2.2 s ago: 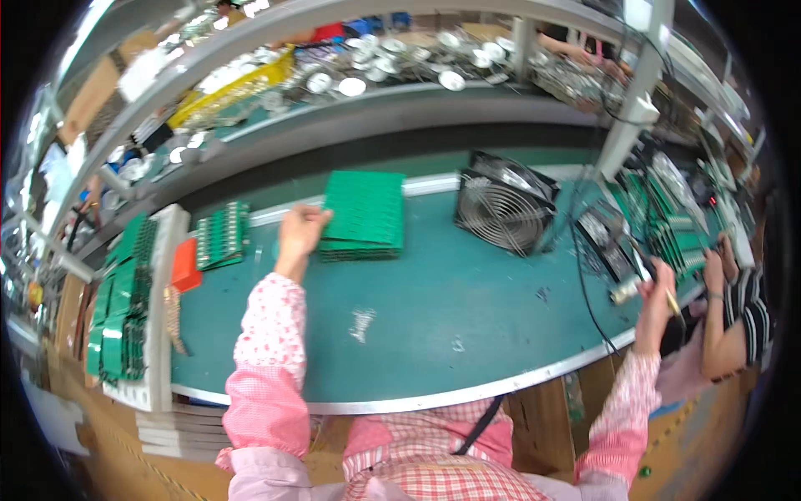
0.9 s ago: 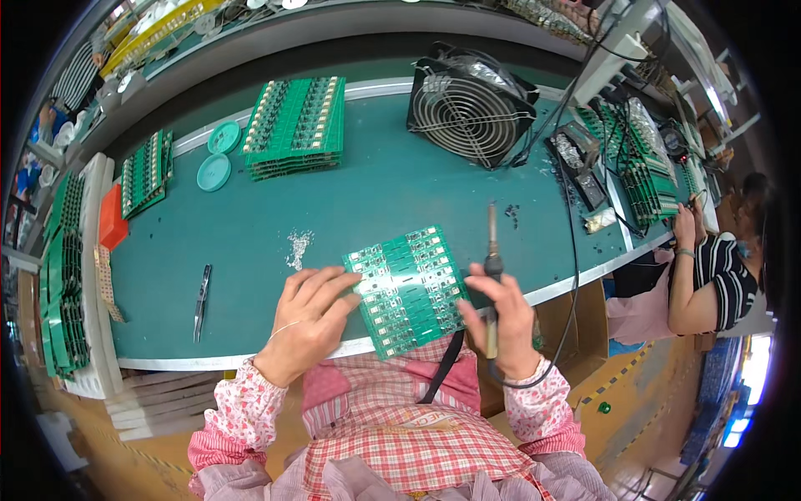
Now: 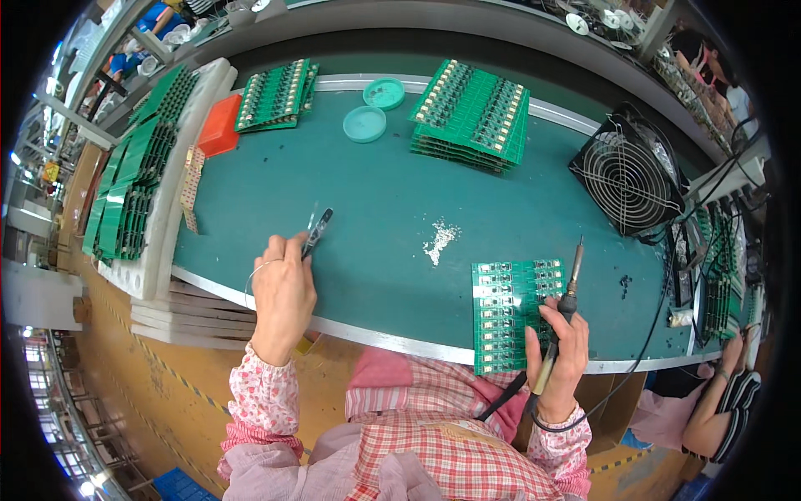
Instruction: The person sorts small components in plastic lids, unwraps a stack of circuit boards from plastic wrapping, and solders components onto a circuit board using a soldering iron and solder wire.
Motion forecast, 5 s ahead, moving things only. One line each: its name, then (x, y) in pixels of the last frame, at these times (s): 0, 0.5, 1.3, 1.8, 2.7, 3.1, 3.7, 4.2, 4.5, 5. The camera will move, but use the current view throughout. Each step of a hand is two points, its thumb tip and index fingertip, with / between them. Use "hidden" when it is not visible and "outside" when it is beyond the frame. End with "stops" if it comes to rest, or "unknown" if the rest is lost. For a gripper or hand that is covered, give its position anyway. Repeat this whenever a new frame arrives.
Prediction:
soldering iron: (566, 311) (494, 300) (570, 307) (574, 311) (575, 311) (574, 311) (575, 315) (583, 314) (577, 316) (575, 316)
metal tweezers: (315, 234) (447, 364) (364, 281) (369, 265) (393, 281) (391, 279) (328, 181) (366, 257) (370, 261) (371, 261)
thin solder wire: (263, 264) (372, 336) (359, 281) (361, 268) (372, 287) (372, 283) (328, 180) (364, 258) stops
left hand: (298, 259)/(299, 237) (408, 347)/(433, 336) (395, 294)/(395, 276) (394, 268)/(392, 258) (410, 283)/(415, 268) (409, 284)/(414, 267) (359, 189)/(355, 183) (393, 261)/(389, 253) (393, 263)/(390, 255) (396, 263)/(395, 256)
right hand: (530, 330)/(546, 308) (481, 344)/(479, 331) (546, 322)/(549, 313) (549, 324)/(553, 316) (550, 328)/(555, 318) (549, 328)/(554, 318) (552, 329)/(557, 319) (566, 326)/(579, 311) (561, 328)/(574, 313) (559, 328)/(573, 314)

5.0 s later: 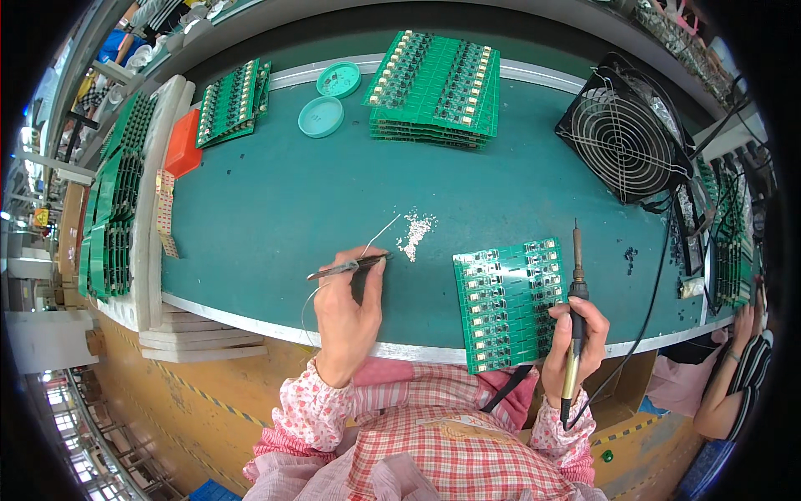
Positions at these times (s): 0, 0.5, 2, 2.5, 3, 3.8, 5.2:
soldering iron: (577, 303) (577, 302) (570, 316) (568, 315) (566, 318) (559, 297) (527, 320)
metal tweezers: (348, 266) (347, 267) (423, 258) (428, 271) (432, 271) (435, 272) (440, 271)
thin solder wire: (343, 268) (342, 269) (402, 270) (407, 275) (409, 276) stops
left hand: (374, 265)/(373, 257) (372, 264)/(370, 255) (443, 266)/(445, 259) (448, 276)/(455, 263) stops
right hand: (560, 317)/(574, 301) (561, 317)/(574, 302) (553, 321)/(569, 305) (550, 322)/(571, 309) (556, 325)/(579, 315) (560, 302)/(573, 292) (505, 322)/(529, 311)

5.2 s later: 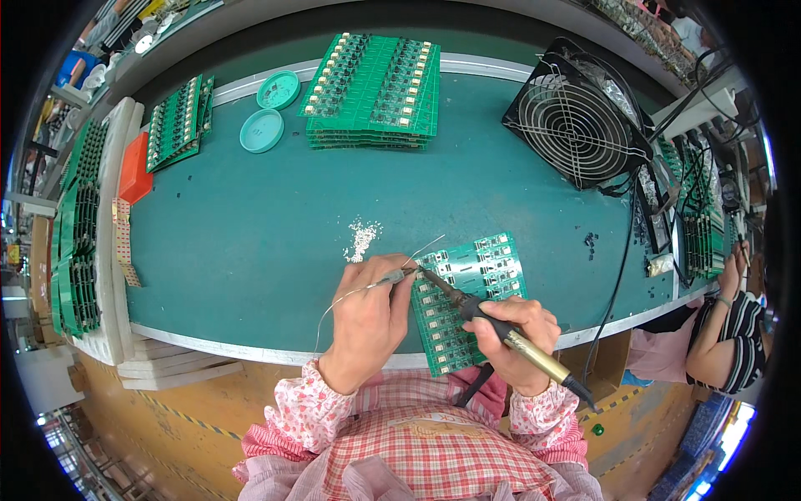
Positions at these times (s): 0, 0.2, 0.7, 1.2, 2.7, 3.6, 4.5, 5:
soldering iron: (486, 318) (509, 306) (496, 282) (519, 280) (519, 285) (527, 293) (509, 294) (500, 300)
metal tweezers: (392, 277) (393, 276) (349, 270) (305, 263) (308, 264) (388, 262) stops
thin solder wire: (367, 287) (367, 286) (338, 276) (298, 268) (300, 268) (360, 273) (361, 277) (359, 280)
left hand: (406, 278)/(408, 268) (406, 279)/(410, 267) (375, 274)/(375, 261) (333, 262)/(328, 256) (332, 258)/(329, 251) (404, 267)/(407, 255) stops
right hand: (464, 321)/(487, 309) (487, 321)/(499, 304) (463, 327)/(483, 279) (485, 310)/(506, 278) (498, 308)/(510, 283) (508, 306)/(519, 289) (509, 308)/(515, 289) (499, 305)/(501, 292)

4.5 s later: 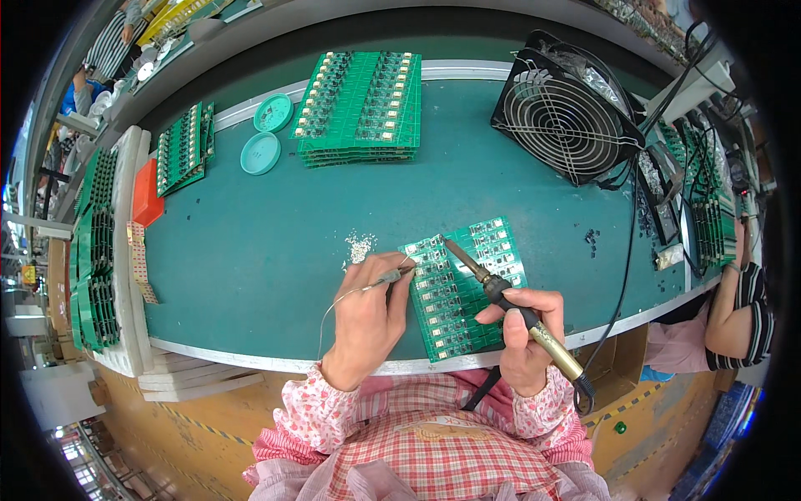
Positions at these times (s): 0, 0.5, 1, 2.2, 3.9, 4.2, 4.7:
soldering iron: (503, 298) (495, 304) (481, 308) (518, 311) (516, 314) (515, 315) (505, 311)
metal tweezers: (388, 276) (388, 277) (389, 278) (301, 269) (384, 287) stops
thin solder wire: (359, 288) (358, 290) (359, 291) (294, 276) (356, 296) stops
left hand: (402, 277)/(406, 265) (402, 277)/(406, 265) (404, 277)/(408, 265) (330, 268)/(326, 260) (402, 287)/(406, 276) stops
right hand: (502, 312)/(510, 293) (494, 309)/(496, 296) (471, 317)/(477, 302) (523, 328)/(526, 309) (515, 328)/(518, 314) (514, 329)/(518, 316) (503, 329)/(508, 312)

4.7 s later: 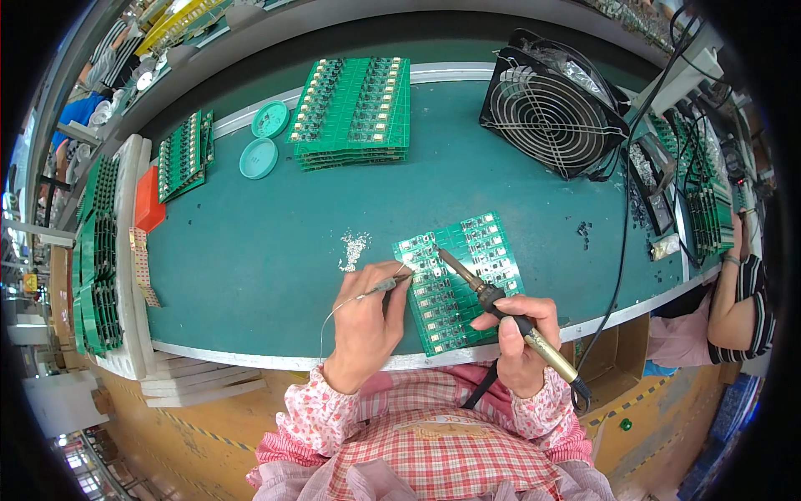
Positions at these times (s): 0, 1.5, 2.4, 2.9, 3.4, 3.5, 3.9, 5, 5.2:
soldering iron: (498, 303) (477, 315) (482, 295) (495, 282) (496, 283) (496, 283) (496, 284) (503, 290) (509, 294)
metal tweezers: (384, 284) (390, 285) (374, 283) (306, 275) (308, 273) (307, 273) (307, 274) (312, 279) (359, 286)
thin solder wire: (354, 297) (358, 299) (346, 294) (299, 284) (299, 282) (299, 282) (299, 283) (300, 289) (339, 296)
left hand: (401, 285)/(405, 272) (403, 286)/(407, 273) (391, 285)/(392, 272) (328, 272)/(326, 265) (328, 268)/(325, 263) (329, 268)/(326, 263) (329, 268)/(327, 264) (334, 272)/(333, 265) (379, 283)/(380, 274)
right hand: (497, 321)/(501, 304) (470, 325)/(473, 314) (455, 335)/(465, 294) (465, 316)/(481, 281) (471, 315)/(482, 285) (472, 315)/(482, 285) (475, 315)/(483, 287) (483, 315)/(491, 290) (490, 314)/(500, 294)

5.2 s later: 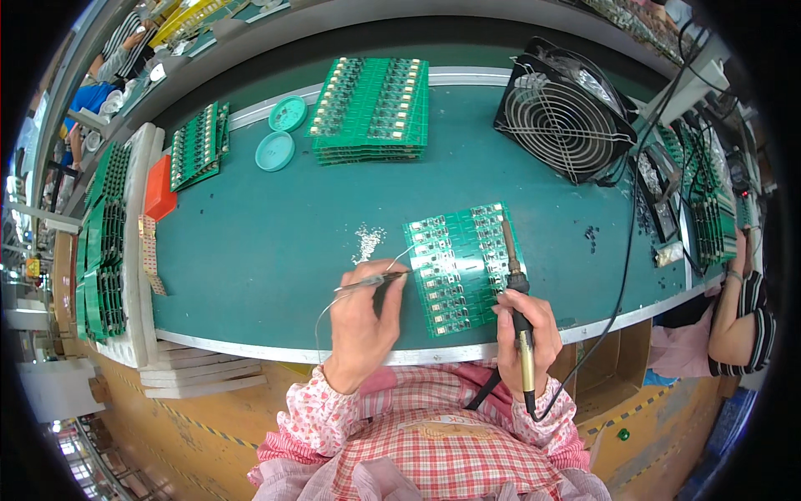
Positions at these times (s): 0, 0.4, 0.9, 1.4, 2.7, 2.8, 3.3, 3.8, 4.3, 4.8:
soldering iron: (518, 293) (514, 297) (516, 301) (503, 298) (490, 312) (501, 307) (497, 282) (509, 276) stops
metal tweezers: (372, 281) (390, 273) (393, 273) (395, 274) (396, 276) (397, 275) (395, 274) (330, 271) (335, 271) (336, 269)
thin solder wire: (352, 289) (365, 282) (366, 283) (367, 284) (367, 287) (368, 287) (365, 285) (317, 282) stops
left hand: (391, 279)/(393, 269) (408, 275)/(410, 265) unknown
right hand: (499, 312)/(510, 293) (498, 314)/(506, 295) (504, 318)/(512, 299) (504, 312)/(509, 293) (482, 319)/(486, 305) (495, 318)/(499, 305) (468, 324)/(483, 283) (479, 309)/(496, 275) (484, 309)/(498, 278) (486, 309)/(498, 279)

